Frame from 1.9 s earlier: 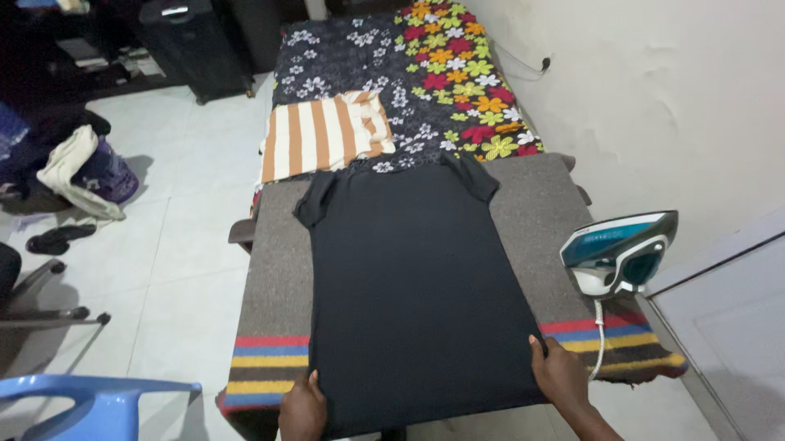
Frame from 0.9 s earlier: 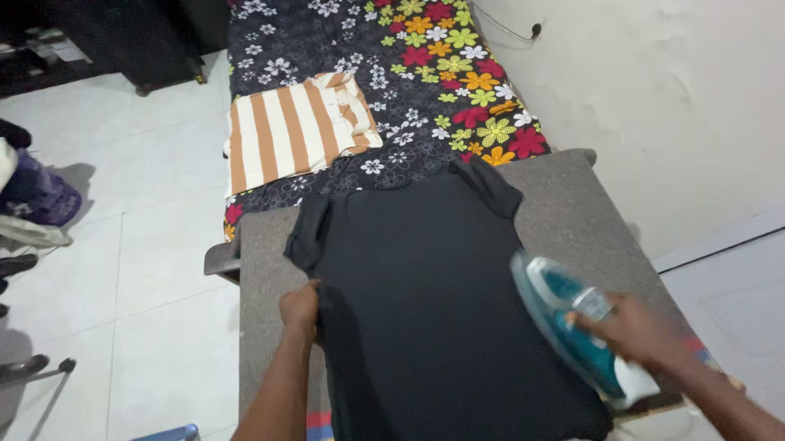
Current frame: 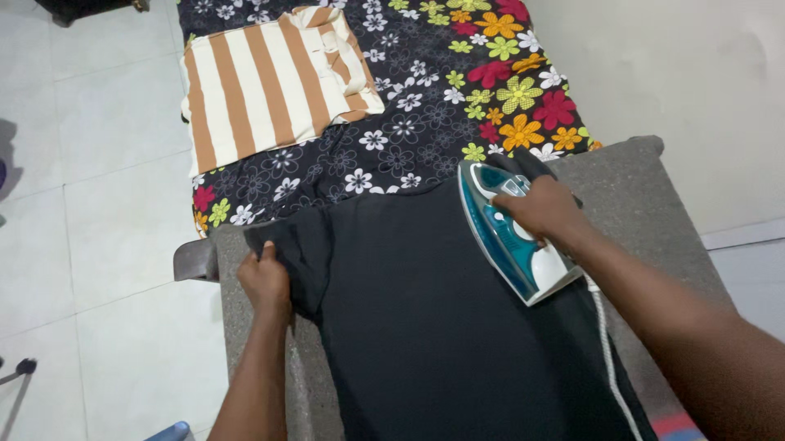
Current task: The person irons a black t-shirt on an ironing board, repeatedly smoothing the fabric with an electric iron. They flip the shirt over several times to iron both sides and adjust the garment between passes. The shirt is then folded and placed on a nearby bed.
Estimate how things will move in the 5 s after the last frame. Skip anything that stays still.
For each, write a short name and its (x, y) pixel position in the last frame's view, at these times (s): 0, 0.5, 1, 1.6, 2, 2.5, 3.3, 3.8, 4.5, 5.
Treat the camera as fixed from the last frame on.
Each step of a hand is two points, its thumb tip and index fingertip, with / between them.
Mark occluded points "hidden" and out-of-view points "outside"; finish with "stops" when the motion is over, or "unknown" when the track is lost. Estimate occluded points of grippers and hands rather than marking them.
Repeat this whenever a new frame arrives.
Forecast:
black t-shirt: (448, 331) (455, 320) (460, 298) (471, 284) (476, 329) (477, 351) (475, 365) (485, 356) (500, 390) (495, 374)
teal and white electric iron: (515, 233) (537, 392) (420, 338) (411, 322) (540, 424) (628, 436) outside outside outside outside
left hand: (273, 240)/(273, 253) (267, 251)/(268, 264) (253, 254)/(259, 265) (258, 252)/(260, 265) (277, 276)/(266, 299) (376, 425)/(350, 438) outside outside outside outside
right hand: (495, 203)/(522, 223) (531, 420)/(544, 395) (400, 327)/(427, 337) (385, 306)/(409, 317) (518, 432)/(548, 405) (590, 411)/(622, 417) outside outside outside outside

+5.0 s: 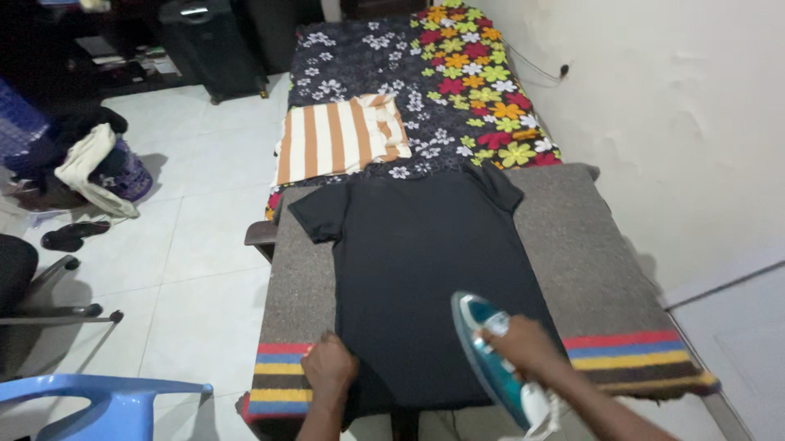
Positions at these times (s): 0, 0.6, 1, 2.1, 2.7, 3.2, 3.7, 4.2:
black t-shirt: (435, 282) (429, 280) (432, 274) (436, 282) (419, 281) (421, 285) (424, 282) (418, 281)
teal and white electric iron: (500, 358) (521, 356) (469, 351) (406, 360) (540, 327) (514, 353) (486, 366) (541, 349)
left hand: (342, 348)/(330, 342) (352, 356)/(332, 338) (354, 351)/(333, 338) (335, 327)/(320, 339) (353, 352)/(332, 336) stops
right hand: (481, 330)/(497, 346) (499, 343)/(525, 353) (445, 353)/(475, 348) (385, 390)/(413, 374) (517, 293)/(538, 312) (496, 375)/(520, 355) (458, 371)/(481, 368) (521, 318)/(536, 340)

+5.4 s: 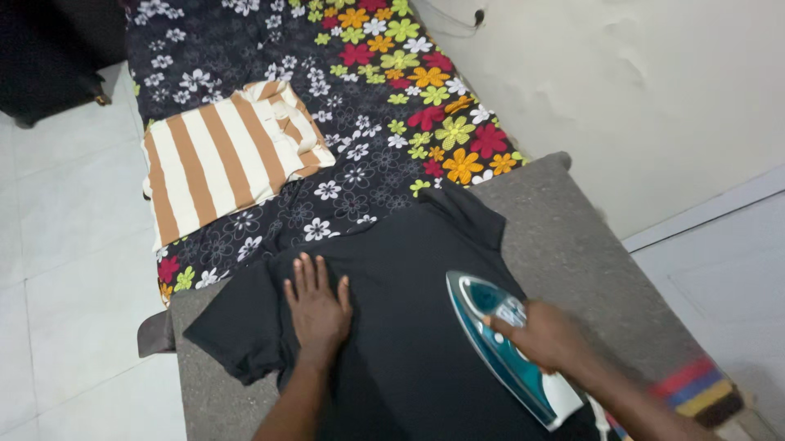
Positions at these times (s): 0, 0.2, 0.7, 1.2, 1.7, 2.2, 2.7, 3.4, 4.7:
black t-shirt: (411, 349) (411, 349) (411, 349) (403, 338) (408, 329) (416, 336) (417, 312) (402, 350) (402, 350)
teal and white electric iron: (513, 347) (472, 289) (436, 298) (363, 286) (357, 321) (335, 287) (366, 346) (483, 354) (613, 426)
left hand: (344, 279)/(316, 257) (297, 252)/(271, 240) (271, 251)/(261, 248) (227, 286)/(198, 293) (213, 283)/(206, 301) (214, 283)/(208, 301) (216, 283)/(210, 299) (355, 361)/(327, 340) outside
right hand: (490, 320)/(518, 341) (450, 266)/(482, 290) (420, 315)/(441, 313) (337, 283)/(366, 285) (329, 333)/(352, 326) (302, 277)/(335, 279) (340, 357)/(366, 345) (458, 329)/(492, 347) (586, 404)/(611, 411)

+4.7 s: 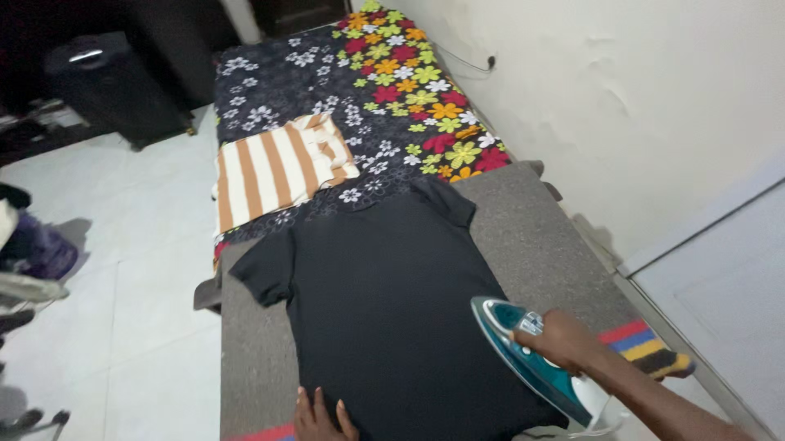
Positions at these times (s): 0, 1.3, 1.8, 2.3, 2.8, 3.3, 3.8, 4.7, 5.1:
black t-shirt: (392, 325) (407, 307) (402, 306) (403, 307) (400, 313) (401, 323) (401, 323) (401, 323) (396, 309)
teal and white electric iron: (537, 359) outside (343, 427) outside outside (545, 398) (599, 401) (634, 329) (591, 286)
left hand: (338, 398)/(312, 391) outside outside outside outside (342, 431)/(319, 410) (416, 422)/(371, 360) (421, 363)/(401, 345) (451, 291)/(442, 284)
right hand: (515, 337)/(540, 350) (395, 440)/(417, 402) (340, 408)/(368, 381) outside/(385, 407) outside/(418, 420) (506, 337)/(531, 349) (546, 342)/(566, 358) (617, 365)/(633, 367) (526, 407)/(558, 405)

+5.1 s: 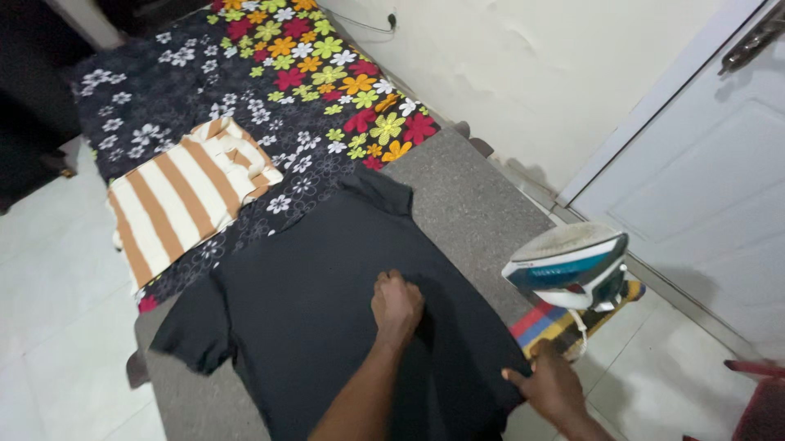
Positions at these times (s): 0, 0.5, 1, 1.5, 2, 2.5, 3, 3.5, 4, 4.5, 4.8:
black t-shirt: (356, 325) (334, 308) (331, 323) (349, 367) (105, 270) (39, 130) (308, 292) (330, 298) (336, 309) (323, 308) (310, 300)
left hand: (407, 283)/(397, 278) (410, 219)/(390, 209) (358, 231)/(353, 231) (117, 294)/(123, 287) outside outside (205, 419)/(224, 416) outside (183, 408)/(158, 424) (163, 405)/(139, 423) (140, 302)/(124, 316)
right hand: (508, 371)/(536, 359) (500, 388)/(532, 389) (500, 373)/(523, 369) (546, 322)/(528, 304) outside outside (482, 280)/(456, 263) (517, 320)/(482, 296) (493, 327)/(495, 307) (474, 305)/(477, 289) (416, 220)/(430, 211)

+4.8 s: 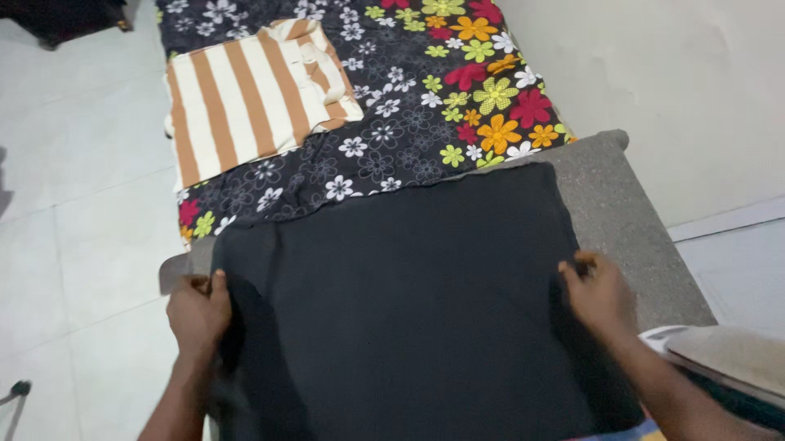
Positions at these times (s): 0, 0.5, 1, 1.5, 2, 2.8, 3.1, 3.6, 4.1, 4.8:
black t-shirt: (411, 325) (401, 318) (417, 316) (417, 316) (417, 316) (417, 316) (417, 316) (416, 326) (421, 318) (432, 318)
teal and white electric iron: (724, 374) (724, 374) (724, 374) (724, 374) (724, 374) (724, 374) (761, 376) (619, 431) outside outside
left hand: (221, 273)/(200, 281) (215, 232)/(201, 244) (329, 236)/(319, 216) (357, 339)/(317, 319) (410, 405)/(366, 384) outside outside outside outside outside
right hand: (566, 271)/(582, 262) (547, 182)/(567, 188) (431, 261)/(457, 224) (557, 294)/(593, 267) (495, 393)/(520, 347) (697, 438)/(725, 419) (725, 405)/(744, 394) (606, 421)/(617, 402) outside/(519, 422) outside/(334, 420)

